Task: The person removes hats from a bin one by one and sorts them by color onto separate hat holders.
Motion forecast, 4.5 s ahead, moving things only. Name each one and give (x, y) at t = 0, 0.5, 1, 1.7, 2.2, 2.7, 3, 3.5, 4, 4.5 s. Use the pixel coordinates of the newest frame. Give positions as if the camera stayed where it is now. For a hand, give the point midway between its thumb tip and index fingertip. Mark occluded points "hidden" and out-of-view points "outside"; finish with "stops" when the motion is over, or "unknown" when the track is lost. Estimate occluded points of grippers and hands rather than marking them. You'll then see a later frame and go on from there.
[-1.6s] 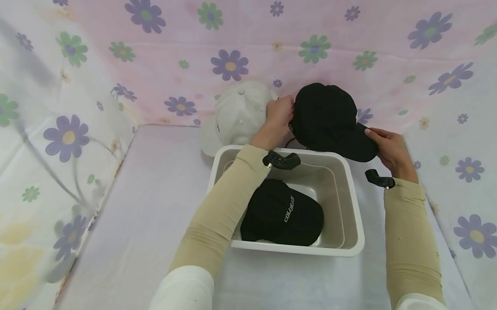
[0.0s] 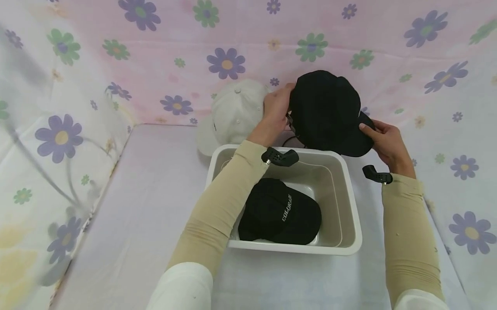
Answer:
plain black baseball cap: (327, 111) (325, 115) (322, 119) stops
left hand: (291, 86) (290, 89) (288, 98) (290, 99) (294, 101) (297, 106) (297, 107) (295, 110) (302, 93) (310, 99)
right hand: (357, 122) (356, 122) (351, 130) (354, 131) (349, 137) (345, 137) (344, 137) (350, 136) (351, 123) (328, 139)

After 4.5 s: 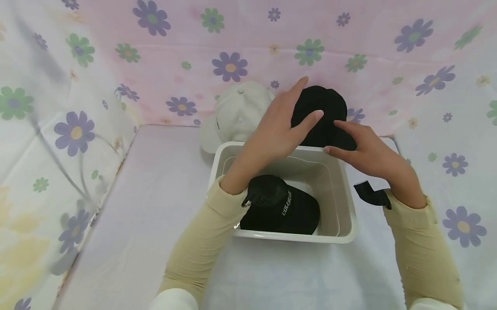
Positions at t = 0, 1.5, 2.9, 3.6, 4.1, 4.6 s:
left hand: (307, 97) (229, 175) unknown
right hand: (324, 136) (245, 199) (267, 198) (269, 189) (268, 199) (280, 194)

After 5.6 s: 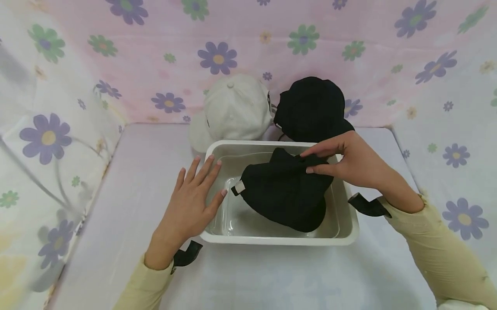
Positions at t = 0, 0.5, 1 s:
black baseball cap with white lettering: (286, 189) (313, 138) (348, 71)
right hand: (301, 166) (346, 108) (393, 23)

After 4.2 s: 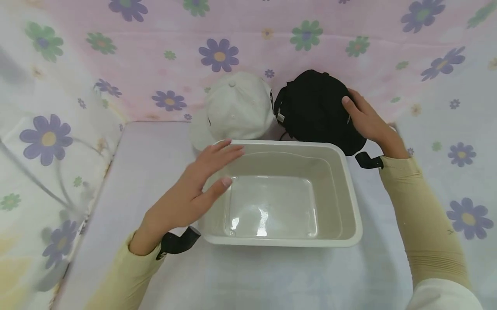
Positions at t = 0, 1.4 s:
left hand: (232, 161) (277, 82)
right hand: (338, 91) (351, 118)

